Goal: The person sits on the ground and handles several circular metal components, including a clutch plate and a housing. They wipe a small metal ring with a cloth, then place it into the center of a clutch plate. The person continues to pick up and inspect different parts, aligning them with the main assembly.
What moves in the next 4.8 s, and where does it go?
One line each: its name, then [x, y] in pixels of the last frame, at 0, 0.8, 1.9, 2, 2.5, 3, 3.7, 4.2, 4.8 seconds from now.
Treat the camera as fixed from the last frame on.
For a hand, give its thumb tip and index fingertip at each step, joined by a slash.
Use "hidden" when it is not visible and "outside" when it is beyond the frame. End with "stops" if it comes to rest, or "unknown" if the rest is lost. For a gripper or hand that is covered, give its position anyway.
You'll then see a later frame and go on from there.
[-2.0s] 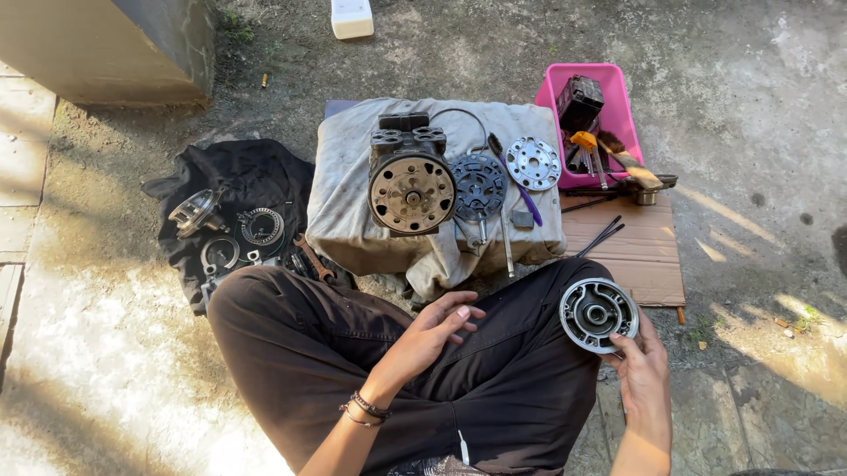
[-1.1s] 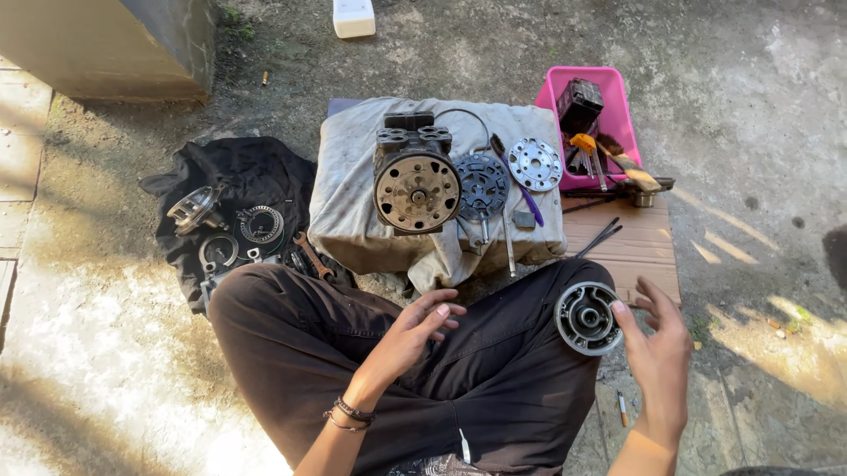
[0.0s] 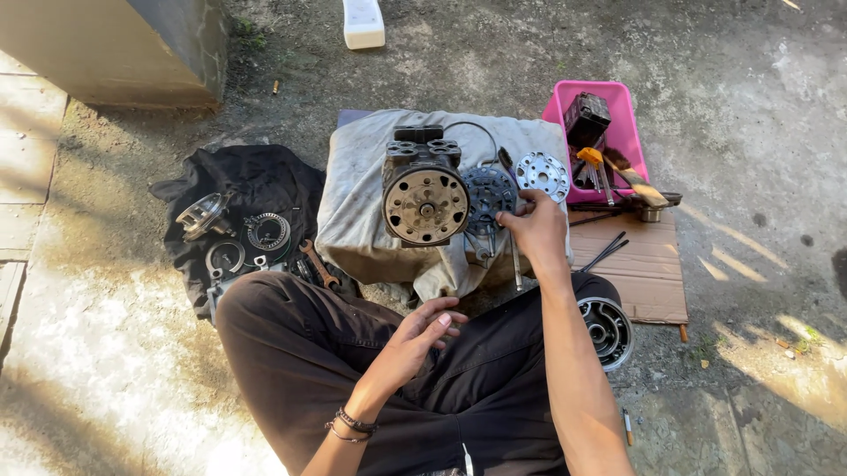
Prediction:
thin black round gasket plate with cutouts: [486, 198] [456, 253] [427, 269] [427, 272] [435, 235] [438, 198] [430, 261] [436, 270] [439, 271]
left hand: [445, 317]/[458, 303] [404, 269]/[409, 243] [393, 281]/[396, 279] [393, 282]/[397, 282] [399, 236]/[400, 235] [401, 208]/[400, 201] [392, 240]/[401, 240] [409, 281]/[403, 252] [409, 278]/[415, 271]
right hand: [502, 217]/[521, 197] [500, 255]/[501, 248] [483, 258]/[479, 254] [478, 263]/[476, 259] [482, 237]/[483, 235] [481, 206]/[483, 208] [465, 273]/[465, 270] [462, 296]/[462, 285] [479, 250]/[476, 227]

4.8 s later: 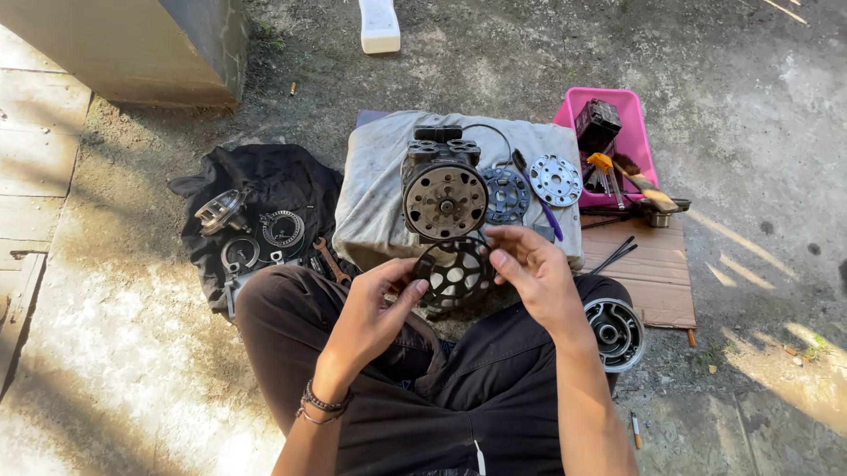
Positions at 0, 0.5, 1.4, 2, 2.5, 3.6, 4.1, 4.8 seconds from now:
thin black round gasket plate with cutouts: [455, 274] [463, 257] [453, 210] [457, 198] stops
left hand: [423, 281]/[429, 274] [417, 271]/[427, 256] [417, 217]/[416, 205] [421, 202]/[420, 193] [419, 203]/[414, 192] [418, 204]/[416, 197] [417, 203]/[419, 197] [416, 208]/[410, 189]
right hand: [492, 255]/[488, 233] [506, 246]/[503, 241] [492, 219]/[492, 217] [494, 207]/[494, 208] [493, 205]/[492, 206] [489, 210]/[493, 203] [486, 204]/[493, 193] [482, 210]/[491, 192]

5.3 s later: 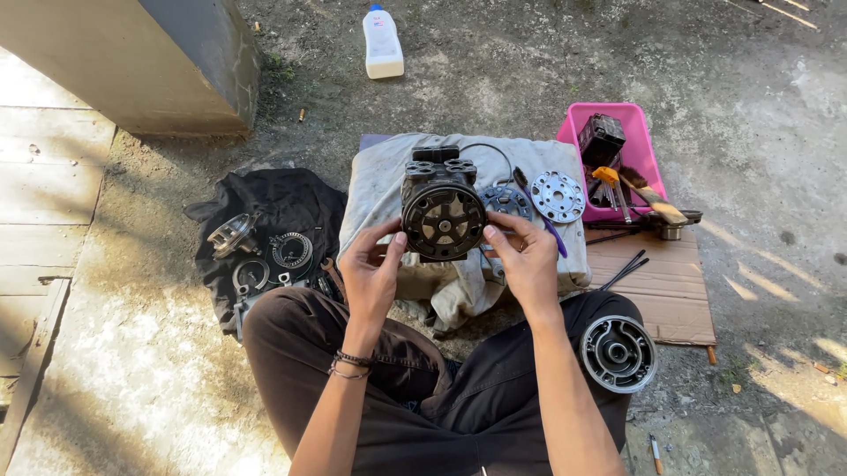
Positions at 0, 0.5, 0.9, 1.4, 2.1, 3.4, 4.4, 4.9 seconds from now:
thin black round gasket plate with cutouts: [443, 222] [445, 223] [445, 224] [446, 228] [487, 323] [474, 305] [481, 297] [417, 289]
left hand: [400, 235]/[397, 217] [414, 242]/[406, 232] [432, 247]/[422, 234] [413, 245]/[409, 233] [421, 316]/[438, 319] [444, 327]/[437, 326] [395, 281]/[413, 261] [384, 292]/[396, 286]
right hand: [488, 231]/[491, 216] [476, 244]/[488, 232] [481, 244]/[490, 238] [485, 241]/[484, 237] [528, 288]/[526, 303] [496, 321]/[505, 313] [510, 310]/[518, 313] [545, 276]/[534, 287]

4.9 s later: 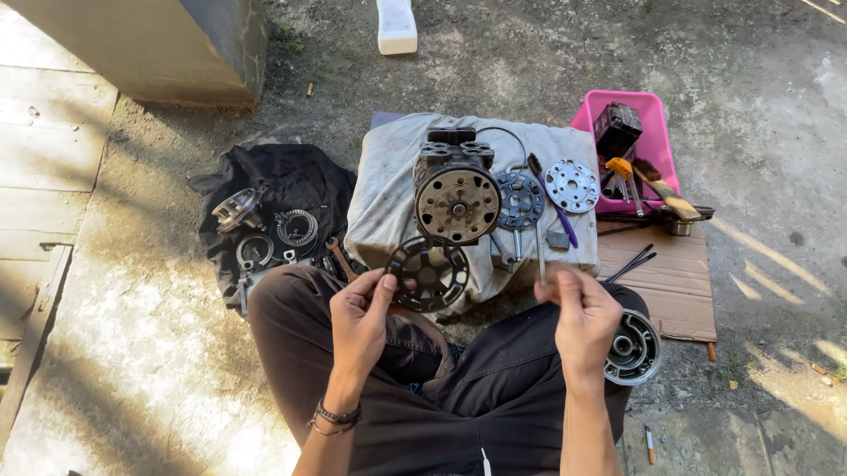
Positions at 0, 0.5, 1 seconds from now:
thin black round gasket plate with cutouts: [426, 274] [458, 236] [459, 203]
left hand: [393, 275]/[405, 269] [426, 233]/[424, 230] [425, 211]/[423, 202]
right hand: [558, 266]/[546, 277] [501, 233]/[495, 225] [492, 218]/[504, 183]

